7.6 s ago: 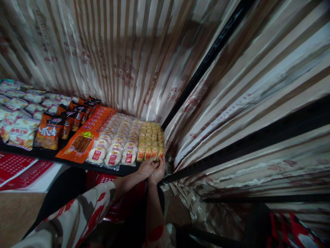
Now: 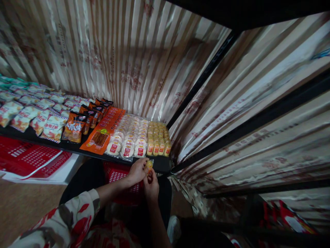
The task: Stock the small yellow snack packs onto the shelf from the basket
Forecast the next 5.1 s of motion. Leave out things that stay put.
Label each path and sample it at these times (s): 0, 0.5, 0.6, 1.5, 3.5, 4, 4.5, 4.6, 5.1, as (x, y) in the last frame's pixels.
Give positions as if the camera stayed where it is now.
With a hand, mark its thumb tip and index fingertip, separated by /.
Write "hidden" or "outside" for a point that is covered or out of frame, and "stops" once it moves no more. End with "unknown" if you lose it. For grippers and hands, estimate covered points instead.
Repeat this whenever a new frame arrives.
small yellow snack pack: (149, 165) (157, 161) (159, 160) (166, 158) (166, 151) (165, 150) stops
left hand: (147, 168)/(149, 160) (154, 164)/(157, 155) (157, 162)/(159, 154) (161, 162)/(164, 155) (162, 157)/(163, 149) (161, 157)/(163, 148) (160, 157)/(162, 148) (160, 157)/(162, 148) (160, 159)/(162, 153)
right hand: (146, 175)/(150, 167) (154, 169)/(158, 164) (156, 168)/(161, 162) (164, 163)/(170, 159) unknown

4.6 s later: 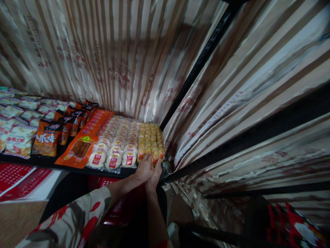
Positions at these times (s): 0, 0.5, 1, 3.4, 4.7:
left hand: (151, 166)/(154, 154) (151, 167)/(154, 160) (152, 161)/(155, 160) (163, 149)/(165, 146) (164, 142)/(164, 139)
right hand: (152, 166)/(159, 158) (153, 167)/(158, 159) (155, 160)/(164, 155) (145, 154)/(163, 151) (146, 154)/(166, 150)

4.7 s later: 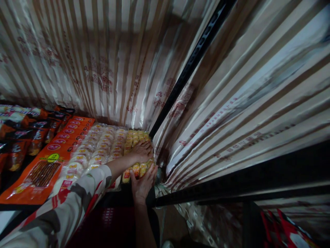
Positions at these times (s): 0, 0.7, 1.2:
left hand: (153, 154)/(153, 149) (153, 151)/(154, 146) (152, 146)/(152, 141)

